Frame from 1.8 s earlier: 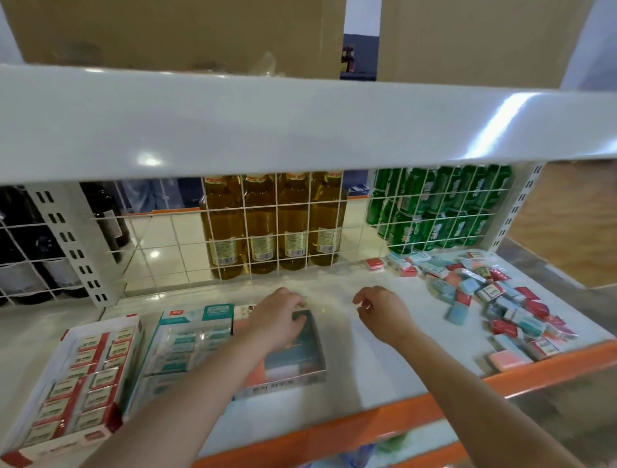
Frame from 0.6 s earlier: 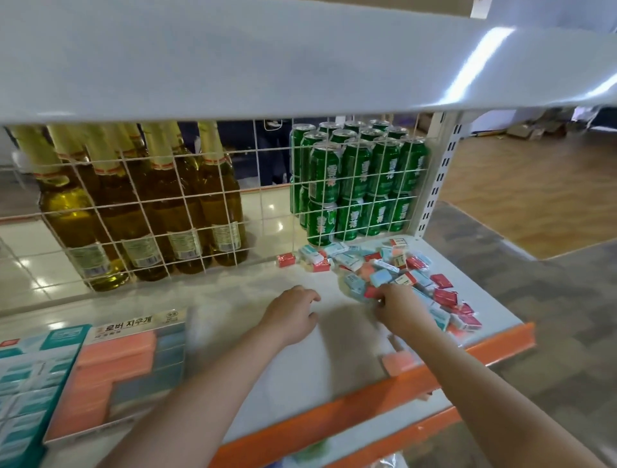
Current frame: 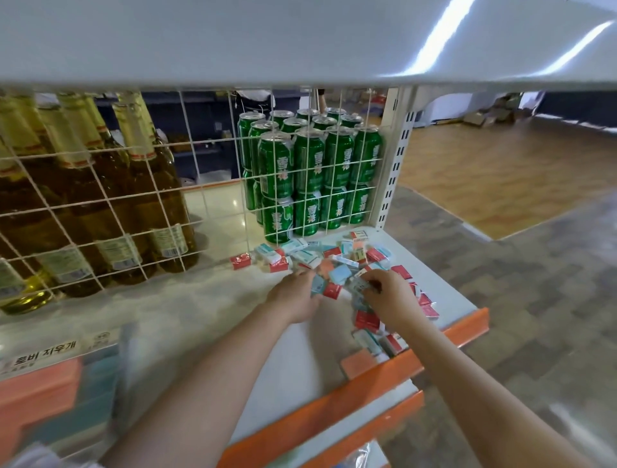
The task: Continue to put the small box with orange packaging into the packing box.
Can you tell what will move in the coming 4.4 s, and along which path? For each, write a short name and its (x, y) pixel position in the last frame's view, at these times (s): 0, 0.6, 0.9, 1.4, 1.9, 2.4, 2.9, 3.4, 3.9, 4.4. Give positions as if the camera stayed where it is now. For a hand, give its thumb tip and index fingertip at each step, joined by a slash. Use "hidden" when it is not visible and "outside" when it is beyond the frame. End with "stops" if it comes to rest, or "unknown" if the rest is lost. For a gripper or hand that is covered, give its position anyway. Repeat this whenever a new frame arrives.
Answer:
light blue eraser: (317, 285) (307, 293) (289, 305) (247, 320) (239, 347) (223, 351) (209, 343) (173, 343) (64, 380) (42, 434)
light blue eraser: (360, 282) (349, 290) (338, 297) (292, 317) (286, 337) (274, 339) (228, 347) (195, 351) (80, 393) (23, 455)
left hand: (322, 292)/(317, 271) (305, 291)/(303, 289) (280, 300)/(285, 291) (239, 322)/(252, 302) (235, 344)/(246, 335) (214, 353)/(232, 328) (185, 348)/(203, 325) (155, 349)/(168, 330) (47, 369)/(55, 359) (27, 427)/(49, 412)
right hand: (367, 283)/(360, 279) (362, 290)/(353, 278) (346, 292)/(337, 288) (316, 322)/(300, 297) (304, 329)/(288, 312) (294, 337)/(280, 313) (271, 332)/(259, 320) (244, 331)/(231, 323) (141, 349)/(135, 344) (104, 404)/(99, 408)

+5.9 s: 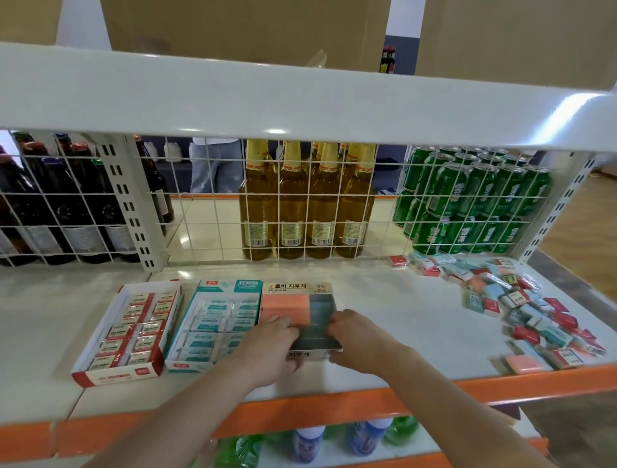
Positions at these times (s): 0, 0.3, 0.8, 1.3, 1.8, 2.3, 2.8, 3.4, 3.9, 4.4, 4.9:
small orange-red and white eraser box: (525, 334) (525, 334) (525, 334) (525, 334) (525, 334) (525, 334) (525, 334) (525, 334) (516, 331) (444, 316) (430, 320)
small orange-red and white eraser box: (491, 306) (491, 306) (491, 306) (491, 306) (491, 306) (491, 306) (495, 309) (547, 312) (566, 320) (512, 309) (493, 311)
left hand: (308, 351)/(305, 331) (309, 345)/(308, 337) (310, 348)/(314, 338) (348, 333)/(341, 335) (421, 329)/(416, 329) (441, 316)/(439, 305) (439, 312)/(438, 302) (509, 327)/(510, 315) (520, 335)/(525, 331) (449, 319)/(440, 315) (430, 321)/(436, 317)
right hand: (325, 344)/(326, 333) (325, 341)/(327, 340) (325, 342)/(323, 345) (369, 330)/(359, 319) (468, 327)/(454, 319) (489, 311)/(483, 301) (496, 303)/(499, 300) (553, 315)/(545, 300) (570, 321)/(561, 307) (514, 307)/(508, 300) (513, 309)/(501, 318)

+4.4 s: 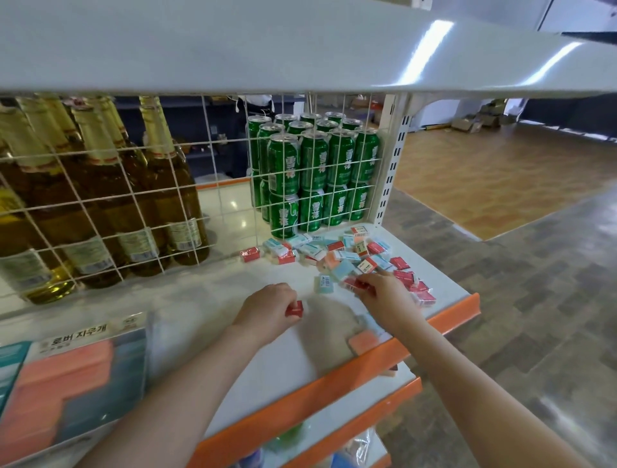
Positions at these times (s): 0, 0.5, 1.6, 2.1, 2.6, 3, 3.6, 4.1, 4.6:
small orange-red and white eraser box: (294, 309) (279, 318) (242, 319) (233, 336) (223, 326) (202, 338) (88, 356) outside outside
small orange-red and white eraser box: (355, 284) (336, 292) (281, 314) (278, 320) (272, 323) (246, 327) (154, 338) outside outside
left hand: (299, 312)/(291, 309) (277, 322)/(287, 313) (229, 317)/(238, 304) (229, 330)/(247, 314) (212, 330)/(218, 320) (182, 336)/(192, 324) (67, 351)/(70, 337) outside outside
right hand: (353, 283)/(352, 275) (351, 286)/(345, 298) (294, 306)/(285, 302) (291, 311)/(282, 307) (286, 316)/(276, 311) (261, 319)/(251, 311) (175, 328)/(162, 322) outside outside

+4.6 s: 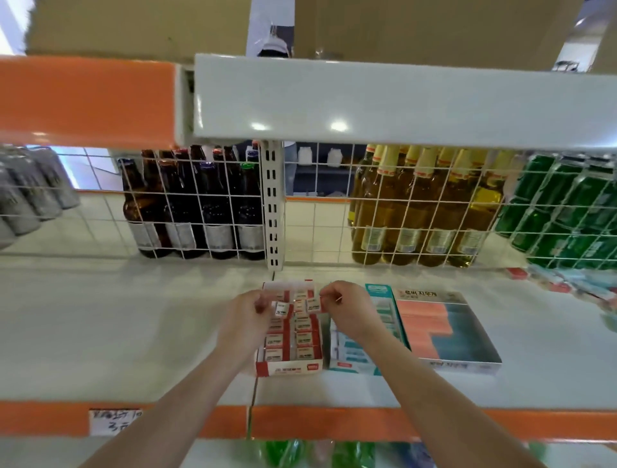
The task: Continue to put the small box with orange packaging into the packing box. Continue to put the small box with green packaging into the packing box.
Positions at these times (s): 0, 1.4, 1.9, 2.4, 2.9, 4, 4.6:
small orange-red and white eraser box: (281, 310) (284, 298) hidden hidden hidden hidden hidden
small orange-red and white eraser box: (314, 305) (303, 296) hidden hidden hidden hidden hidden
left hand: (270, 302)/(275, 295) (288, 299)/(281, 315) (348, 299)/(349, 301) (501, 327)/(497, 328) (587, 344)/(578, 326) outside outside
right hand: (324, 293)/(317, 296) (307, 300)/(307, 302) (381, 299)/(372, 298) (557, 335)/(538, 332) outside outside outside

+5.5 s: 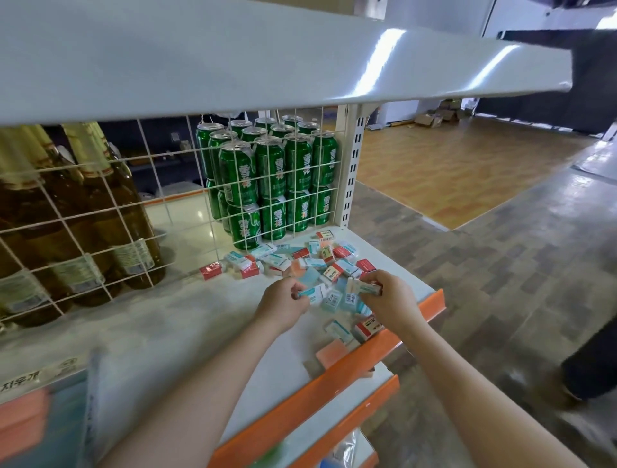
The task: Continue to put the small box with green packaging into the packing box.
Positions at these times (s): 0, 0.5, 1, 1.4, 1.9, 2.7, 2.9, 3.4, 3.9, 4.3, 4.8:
small green and white eraser box: (309, 292) (272, 311) (246, 335) (235, 340) (217, 342) (215, 349) (214, 342) (193, 354) (68, 388) outside outside
small green and white eraser box: (363, 287) (333, 294) (304, 321) (291, 318) (271, 332) (275, 337) (264, 329) (240, 340) (139, 363) outside outside
left hand: (304, 297)/(305, 290) (262, 301)/(271, 293) (240, 315)/(243, 298) (228, 322)/(236, 308) (205, 320)/(215, 312) (195, 341)/(204, 336) (186, 339)/(199, 330) (164, 354)/(178, 345) (27, 388)/(50, 363) outside outside
right hand: (363, 290)/(359, 279) (336, 303)/(328, 275) (314, 304)/(315, 294) (301, 307)/(300, 304) (275, 331)/(275, 323) (290, 325)/(282, 315) (284, 321)/(270, 315) (259, 329)/(250, 329) (159, 350)/(148, 344) outside outside

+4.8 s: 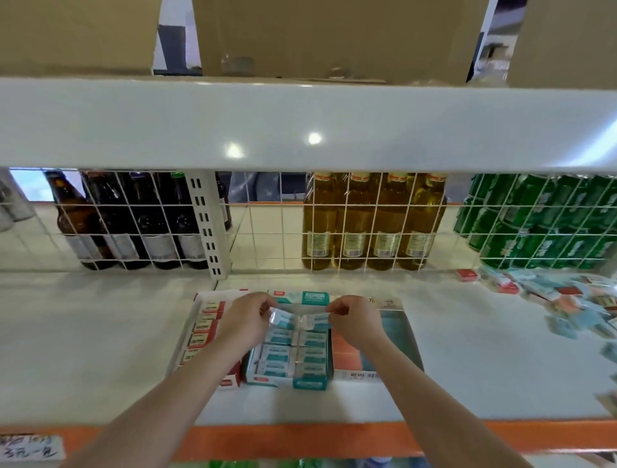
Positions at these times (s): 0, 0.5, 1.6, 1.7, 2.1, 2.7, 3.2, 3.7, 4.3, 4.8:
light blue eraser with label: (563, 327) (563, 327) (563, 327) (563, 327) (563, 327) (563, 327) (552, 324) (506, 323) (495, 316) (488, 322)
light blue eraser with label: outside outside outside outside outside outside (616, 350) (572, 341) (580, 341) (566, 342)
left hand: (275, 308)/(280, 302) (283, 311)/(289, 311) (381, 316)/(385, 310) (404, 320)/(407, 315) (481, 332)/(484, 322) (571, 351)/(566, 313) (565, 336)/(561, 323) (514, 325)/(507, 316) (495, 323)/(497, 313) (490, 328)/(492, 314)
right hand: (328, 312)/(324, 309) (317, 318)/(314, 314) (436, 318)/(424, 309) (461, 325)/(447, 317) (560, 348)/(540, 335) outside outside/(613, 351) (579, 344)/(569, 336) (603, 348)/(578, 324) (591, 348)/(562, 320)

